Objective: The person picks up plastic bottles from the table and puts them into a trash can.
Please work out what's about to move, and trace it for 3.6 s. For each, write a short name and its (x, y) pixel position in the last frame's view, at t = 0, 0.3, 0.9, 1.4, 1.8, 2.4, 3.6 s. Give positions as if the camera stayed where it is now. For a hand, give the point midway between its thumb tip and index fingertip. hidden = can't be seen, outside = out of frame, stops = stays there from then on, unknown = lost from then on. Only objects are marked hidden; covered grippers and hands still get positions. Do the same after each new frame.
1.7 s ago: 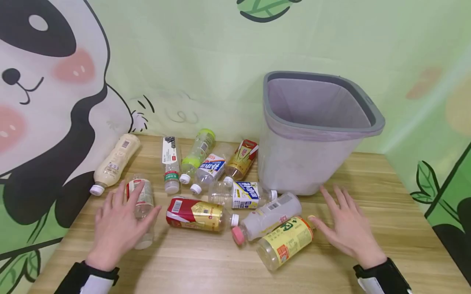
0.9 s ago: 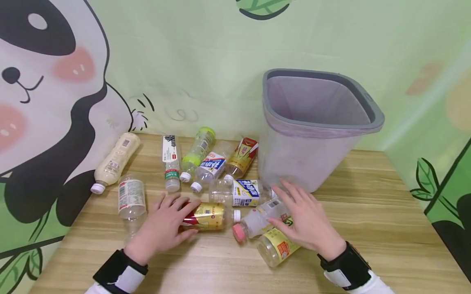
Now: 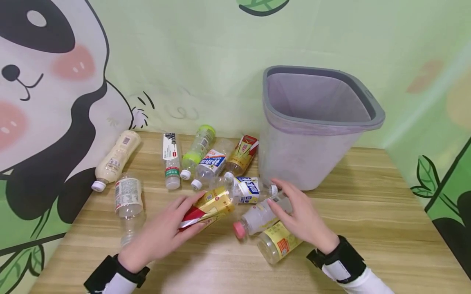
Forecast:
red and gold labeled bottle: (210, 207) (227, 192) (248, 191) (259, 188) (273, 156) (304, 81) hidden
left hand: (206, 203) (218, 188) (238, 183) (236, 180) (232, 178) (232, 180) (230, 184)
right hand: (264, 188) (257, 184) (254, 179) (258, 171) (273, 137) (307, 71) (286, 81)

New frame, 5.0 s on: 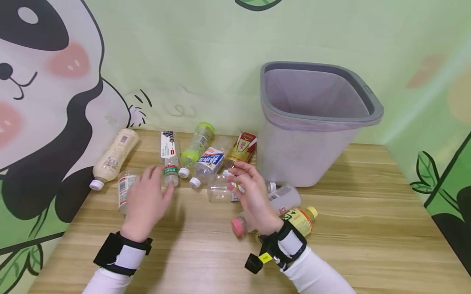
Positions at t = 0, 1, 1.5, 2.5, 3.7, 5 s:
clear bottle with white peach label: (127, 194) (138, 192) (144, 187) (216, 179) (238, 180) (282, 60)
left hand: (172, 172) (150, 189) (151, 182) (211, 169) (216, 175) (214, 170)
right hand: (233, 168) (225, 178) (228, 176) (231, 171) (238, 170) (286, 58)

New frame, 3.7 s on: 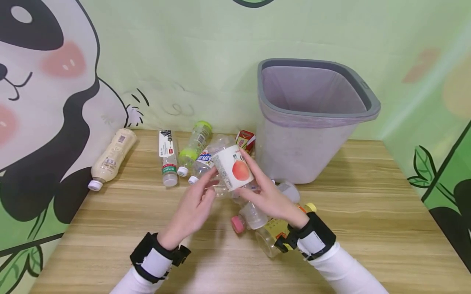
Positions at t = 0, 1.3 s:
clear bottle with white peach label: (236, 178) (279, 57)
right hand: (236, 168) (283, 55)

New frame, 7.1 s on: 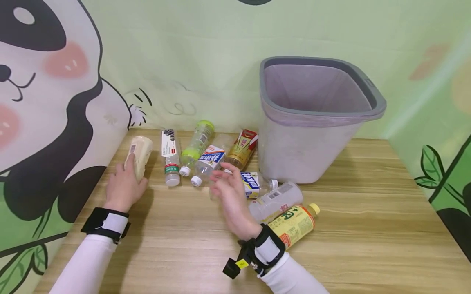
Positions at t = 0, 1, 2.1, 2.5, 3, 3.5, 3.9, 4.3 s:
cream milk tea bottle: (136, 163) (215, 164) (242, 172) (244, 174) (243, 158) (246, 118) (267, 71) (298, 46)
left hand: (144, 165) (212, 165) (225, 172) (225, 177) (221, 176) (221, 176) (221, 179) (222, 182)
right hand: (217, 171) (240, 171) (243, 166) (244, 168) (246, 157) (252, 124) (277, 75) (302, 49)

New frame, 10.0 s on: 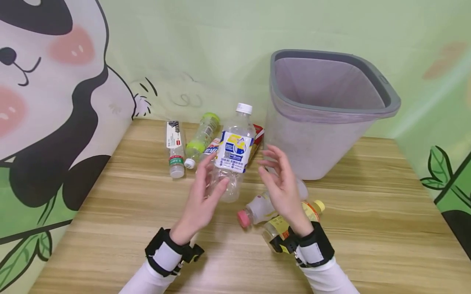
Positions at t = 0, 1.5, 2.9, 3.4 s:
clear bottle with blue and yellow label: (233, 154) (254, 160) (259, 72) (309, 47)
left hand: (222, 165) (235, 168) stops
right hand: (258, 157) (255, 159) (263, 78) (308, 48)

